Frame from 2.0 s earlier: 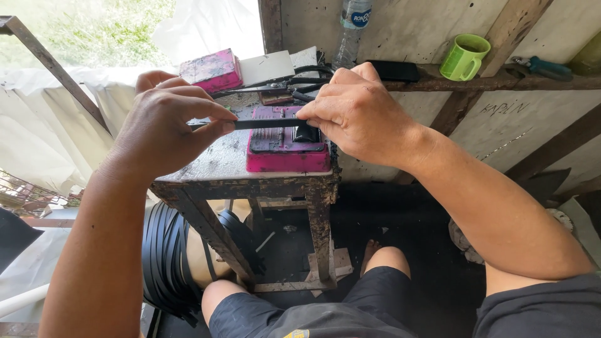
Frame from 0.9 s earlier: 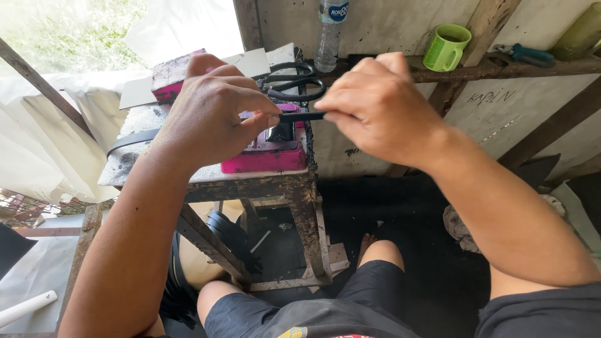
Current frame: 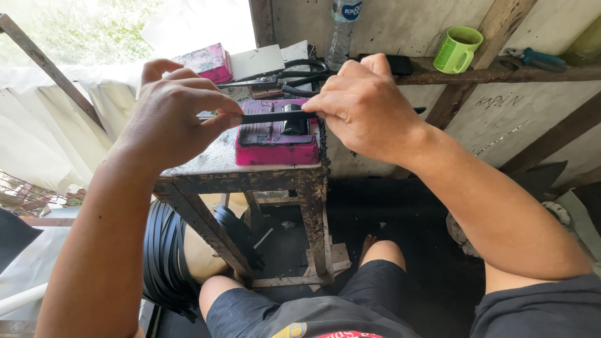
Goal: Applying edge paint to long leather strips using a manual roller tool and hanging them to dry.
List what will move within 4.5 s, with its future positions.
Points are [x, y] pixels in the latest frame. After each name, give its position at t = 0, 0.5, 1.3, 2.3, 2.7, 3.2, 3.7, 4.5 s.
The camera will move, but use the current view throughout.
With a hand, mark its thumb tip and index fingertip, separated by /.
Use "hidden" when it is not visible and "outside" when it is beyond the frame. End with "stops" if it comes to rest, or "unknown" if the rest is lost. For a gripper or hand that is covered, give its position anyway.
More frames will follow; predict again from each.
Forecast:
long black leather strip: [269, 117] [323, 114] [269, 115] [319, 112] [333, 113] [318, 108] [262, 116] [326, 112]
left hand: [244, 118]/[241, 119] [292, 113]/[292, 112] [236, 124]/[237, 119] [282, 112]/[282, 114] [299, 111]/[297, 112] [305, 108]/[303, 104] [215, 122]/[213, 117] [279, 112]/[278, 118]
right hand: [321, 107]/[306, 111] [371, 106]/[356, 111] [319, 101]/[307, 103] [375, 106]/[363, 105] [383, 105]/[372, 104] [336, 106]/[324, 99] [318, 110]/[306, 108] [381, 108]/[373, 107]

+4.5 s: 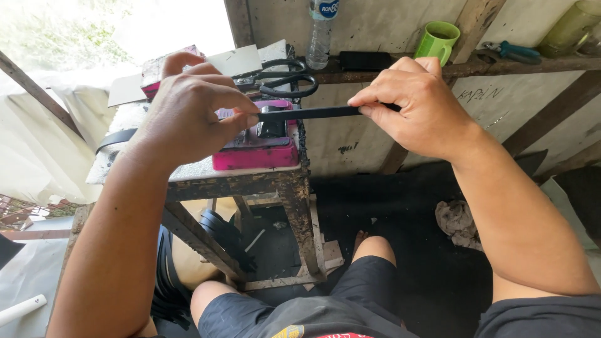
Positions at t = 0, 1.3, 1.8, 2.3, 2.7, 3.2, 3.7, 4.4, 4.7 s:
long black leather strip: [305, 114] [249, 114] [262, 115] [315, 111] [323, 108] [306, 110] [246, 114] [294, 110] [320, 109]
left hand: [258, 115]/[257, 121] [193, 121]/[190, 117] [210, 120]/[209, 121] [262, 113]/[260, 115] [275, 105]/[272, 107] [288, 109]/[287, 107] [192, 120]/[191, 115] [244, 111]/[244, 113] [270, 111]/[269, 111]
right hand: [361, 108]/[352, 107] [308, 107]/[294, 107] [325, 109]/[309, 110] [375, 106]/[362, 104] [383, 98]/[366, 97] [326, 107]/[312, 101] [304, 110]/[288, 109] [349, 104]/[336, 104] [370, 106]/[360, 102]

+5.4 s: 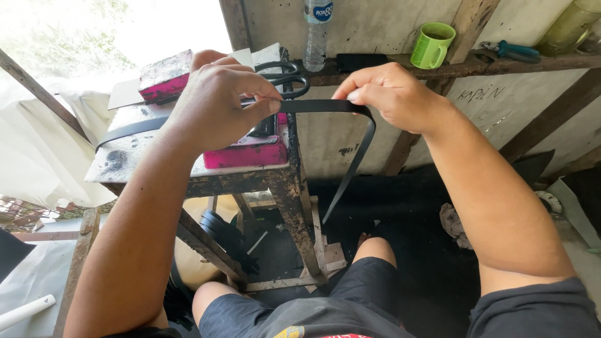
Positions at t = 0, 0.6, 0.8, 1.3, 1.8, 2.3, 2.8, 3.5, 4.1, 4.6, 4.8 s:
long black leather strip: [316, 105] [249, 114] [239, 116] [279, 111] [312, 108] [318, 100] [307, 96] [250, 114] [284, 112] [307, 108] [310, 108]
left hand: [280, 99]/[279, 100] [194, 122]/[195, 116] [185, 123]/[183, 120] [224, 115]/[223, 116] [256, 108]/[256, 113] [269, 98]/[268, 103] [268, 93]/[268, 96] [193, 125]/[193, 121] [225, 116]/[226, 120] [250, 110]/[252, 116] [254, 107]/[253, 111]
right hand: [352, 95]/[334, 106] [309, 104]/[295, 105] [298, 108]/[286, 110] [336, 102]/[324, 102] [368, 101]/[358, 100] [374, 96]/[358, 103] [346, 85]/[324, 95] [305, 105]/[289, 106] [335, 102]/[322, 102] [358, 100]/[348, 99] [362, 97]/[348, 96]

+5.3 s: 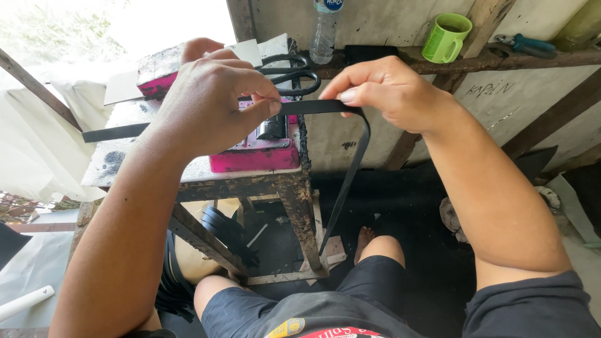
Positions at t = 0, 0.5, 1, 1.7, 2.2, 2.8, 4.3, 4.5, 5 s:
long black leather strip: [324, 106] [272, 115] [271, 116] [326, 111] [336, 109] [286, 113] [351, 109] [359, 111] [340, 106]
left hand: [279, 101]/[277, 106] [223, 120]/[221, 119] [214, 123]/[210, 123] [267, 108]/[263, 117] [287, 100]/[286, 104] [208, 118]/[204, 118] [273, 103]/[273, 108] [282, 98]/[281, 102] [293, 98]/[292, 98]
right hand: [345, 96]/[324, 103] [318, 107]/[302, 107] [323, 107]/[308, 108] [374, 103]/[363, 102] [357, 101]/[339, 99] [333, 107]/[321, 108] [395, 104]/[380, 101] [392, 101]/[372, 104] [358, 102]/[342, 99]

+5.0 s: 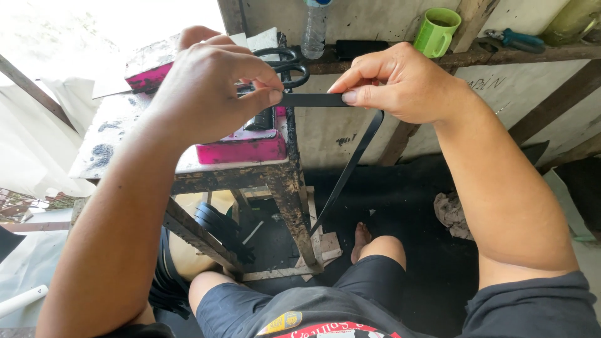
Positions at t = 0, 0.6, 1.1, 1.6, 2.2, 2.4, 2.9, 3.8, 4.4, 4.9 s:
long black leather strip: [329, 100] [293, 103] [289, 105] [325, 101] [357, 101] [343, 99] [318, 99] [340, 99] [375, 95] [399, 92]
left hand: [281, 91]/[280, 92] [207, 114]/[207, 113] [202, 114]/[199, 113] [242, 106]/[243, 112] [266, 91]/[267, 98] [277, 92]/[276, 96] [220, 100]/[220, 99] [246, 98]/[247, 103] [280, 99]/[279, 98] [297, 100]/[300, 100]
right hand: [347, 96]/[331, 93] [326, 94]/[312, 92] [317, 99]/[302, 95] [358, 96]/[345, 91] [378, 93]/[360, 92] [358, 96]/[342, 94] [342, 97]/[329, 90] [364, 96]/[353, 90] [398, 91]/[388, 83] [429, 91]/[417, 82]

